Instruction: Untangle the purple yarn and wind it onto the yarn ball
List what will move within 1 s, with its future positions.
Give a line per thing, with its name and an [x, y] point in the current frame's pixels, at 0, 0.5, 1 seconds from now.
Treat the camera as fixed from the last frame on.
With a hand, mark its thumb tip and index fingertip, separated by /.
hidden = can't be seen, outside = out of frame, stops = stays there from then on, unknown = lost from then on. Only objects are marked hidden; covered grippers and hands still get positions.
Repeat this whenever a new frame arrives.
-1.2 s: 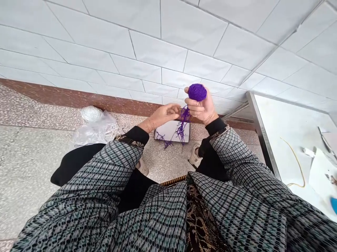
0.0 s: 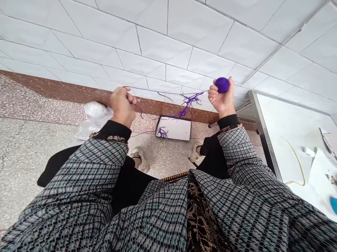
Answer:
purple yarn ball: [222, 85] [244, 90] [223, 90]
right hand: [226, 67]/[213, 80] [251, 75]/[241, 88] [232, 79]/[215, 84]

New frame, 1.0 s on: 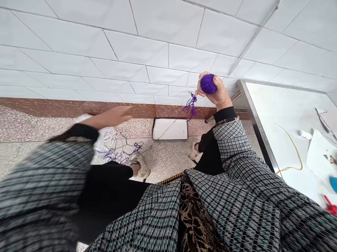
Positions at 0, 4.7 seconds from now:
purple yarn ball: [208, 84] [255, 56]
right hand: [213, 72]/[200, 80] [251, 42]/[252, 57]

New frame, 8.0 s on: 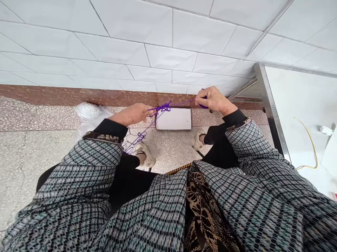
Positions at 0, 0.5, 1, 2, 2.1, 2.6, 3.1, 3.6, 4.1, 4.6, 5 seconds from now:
purple yarn ball: [204, 105] [184, 108] [179, 105] [184, 114] [186, 112] [193, 106] [240, 84] [251, 72] [233, 74] [174, 106] [123, 67]
left hand: [155, 111]/[153, 116] [159, 99]/[167, 100] [160, 98]/[158, 101] [140, 106]/[128, 109] [140, 110]/[132, 109] [166, 118]/[166, 119] [147, 116]/[144, 115] [162, 124]/[162, 125] [164, 133]/[165, 131] [173, 115]/[179, 99] [111, 52]/[136, 73]
right hand: [195, 104]/[198, 109] [171, 102]/[174, 106] [167, 95]/[173, 99] [172, 105]/[179, 107] [173, 104]/[178, 107] [182, 98]/[183, 98] [245, 66]/[243, 72] [257, 58]/[257, 56] [236, 63]/[232, 62] [170, 80]/[163, 95] [166, 106]/[170, 111]

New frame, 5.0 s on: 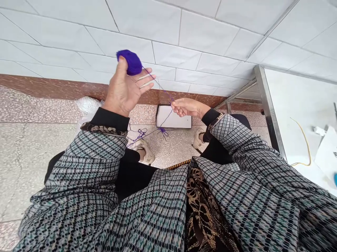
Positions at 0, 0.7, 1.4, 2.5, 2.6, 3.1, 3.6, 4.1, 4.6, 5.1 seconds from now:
purple yarn ball: [130, 62] [119, 57] [183, 65] [211, 65] [207, 69] [192, 90] [176, 112] [180, 80] [199, 67] [196, 66]
left hand: [120, 47]/[141, 69] [107, 39]/[124, 65] [168, 92]/[168, 98] [149, 108]/[144, 109] [149, 108]/[143, 109] [143, 92]/[140, 95] [164, 104]/[158, 109] [155, 99]/[153, 105] [158, 110]/[148, 118] [153, 108]/[158, 105]
right hand: [168, 103]/[173, 108] [172, 116]/[169, 112] [176, 61]/[182, 67] [205, 67]/[210, 63] [201, 72]/[206, 66] [197, 93]/[183, 84] [179, 114]/[172, 106] [182, 75]/[177, 78] [199, 56]/[199, 68] [195, 58]/[198, 69]

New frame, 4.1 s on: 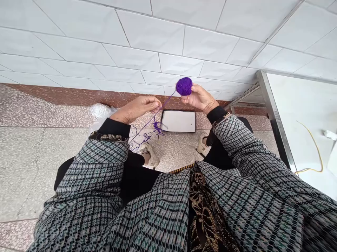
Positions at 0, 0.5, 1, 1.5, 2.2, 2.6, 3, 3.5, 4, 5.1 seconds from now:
purple yarn ball: [184, 86] [202, 73] [199, 73] [198, 67] [215, 59] [215, 61] [172, 86] [176, 97] [184, 75] [214, 61]
left hand: [160, 105]/[158, 110] [163, 115]/[154, 122] [159, 113]/[163, 110] [165, 116]/[169, 113] [153, 115]/[149, 113] [158, 110]/[160, 110] [171, 101]/[175, 100] [166, 105]/[162, 110] [160, 107]/[170, 105] [155, 115]/[149, 118]
right hand: [186, 82]/[181, 85] [202, 63]/[202, 74] [198, 66]/[201, 76] [196, 56]/[196, 67] [215, 51]/[212, 59] [216, 56]/[217, 62] [168, 85]/[169, 83] [176, 100]/[170, 94] [180, 67]/[179, 74] [216, 62]/[203, 64]

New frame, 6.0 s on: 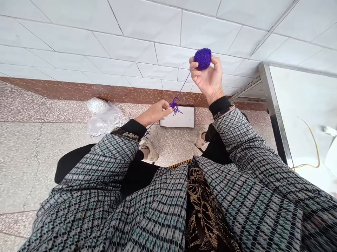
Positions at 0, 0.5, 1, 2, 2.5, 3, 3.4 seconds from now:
purple yarn ball: [203, 59] [209, 83] [184, 96] [202, 95] [202, 101] [195, 102] [190, 108]
left hand: [173, 110]/[168, 108] [160, 94]/[161, 99] [165, 101]/[168, 101] [109, 94]/[114, 95] unknown
right hand: [205, 50]/[194, 59] [201, 66]/[202, 73] [175, 98]/[173, 97] [198, 87]/[199, 87] [191, 89]/[197, 91] [180, 90]/[186, 93] [177, 99]/[180, 101]

